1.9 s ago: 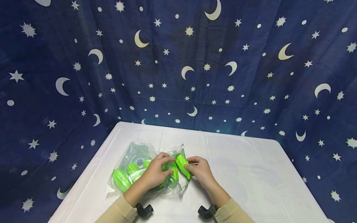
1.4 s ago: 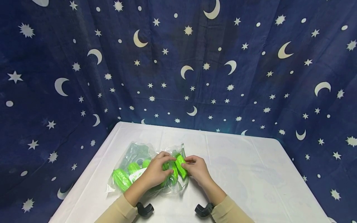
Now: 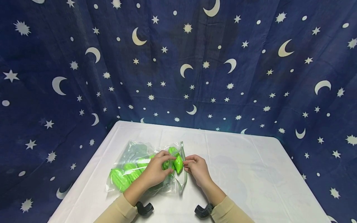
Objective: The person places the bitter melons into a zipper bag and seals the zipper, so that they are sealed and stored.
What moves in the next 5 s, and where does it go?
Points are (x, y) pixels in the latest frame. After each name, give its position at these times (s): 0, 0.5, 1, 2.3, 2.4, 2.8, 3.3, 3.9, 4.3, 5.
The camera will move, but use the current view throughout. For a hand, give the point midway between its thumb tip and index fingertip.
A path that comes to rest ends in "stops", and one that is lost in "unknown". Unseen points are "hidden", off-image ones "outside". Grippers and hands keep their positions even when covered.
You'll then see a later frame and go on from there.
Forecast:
left hand: (176, 165) (177, 166) (176, 166) (177, 166) (177, 166) (177, 166) (177, 166) (178, 165) (176, 163) (175, 156)
right hand: (187, 163) (186, 162) (186, 162) (191, 164) (191, 165) (191, 167) (190, 172) (187, 178) (188, 181) (188, 187)

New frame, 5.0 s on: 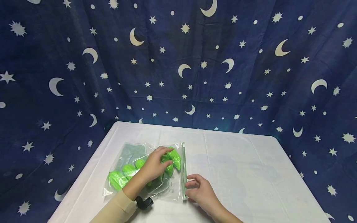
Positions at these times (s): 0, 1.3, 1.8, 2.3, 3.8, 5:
clear plastic zipper bag: (147, 170) (148, 170) (149, 170) (150, 169) (151, 171) (155, 175)
left hand: (174, 156) (173, 142) (175, 138) (175, 138) (181, 142) (181, 139)
right hand: (187, 187) (188, 185) (189, 184) (190, 183) (191, 184) (194, 188)

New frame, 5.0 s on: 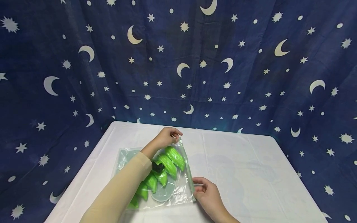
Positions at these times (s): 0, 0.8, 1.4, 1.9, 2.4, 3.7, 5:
clear plastic zipper bag: (153, 176) (154, 179) (156, 180) (159, 182) (160, 185) stops
left hand: (180, 139) (179, 139) (184, 142) (188, 145) (192, 149) (196, 153) (191, 151)
right hand: (193, 189) (198, 190) (201, 175) (201, 163) (199, 155) (197, 155) (195, 160)

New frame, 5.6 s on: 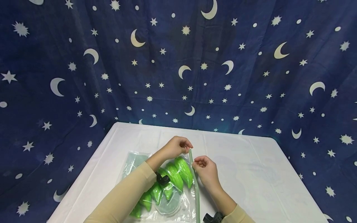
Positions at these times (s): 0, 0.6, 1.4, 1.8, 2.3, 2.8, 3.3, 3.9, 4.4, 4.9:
clear plastic zipper bag: (160, 186) (160, 185) (159, 184) (159, 184) (158, 183) (157, 181) (156, 180) (156, 179) stops
left hand: (191, 151) (190, 149) (189, 149) (187, 148) (186, 146) (184, 144) (183, 142) (181, 140) (181, 139) (180, 137)
right hand: (194, 163) (194, 164) (193, 165) (193, 166) (193, 167) (192, 168) (193, 170) (194, 171) (195, 172) (197, 173)

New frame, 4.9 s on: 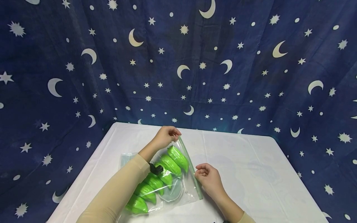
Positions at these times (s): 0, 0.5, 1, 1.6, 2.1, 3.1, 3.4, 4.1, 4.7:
clear plastic zipper bag: (157, 178) (158, 177) (158, 177) (158, 175) (157, 175) (158, 177) (160, 178) (165, 180) (167, 182)
left hand: (179, 137) (179, 136) (178, 135) (177, 133) (175, 133) (177, 134) (181, 136) (187, 139) (190, 142)
right hand: (197, 173) (198, 173) (198, 174) (200, 176) (202, 179) (204, 180) (204, 176) (201, 160) (200, 157)

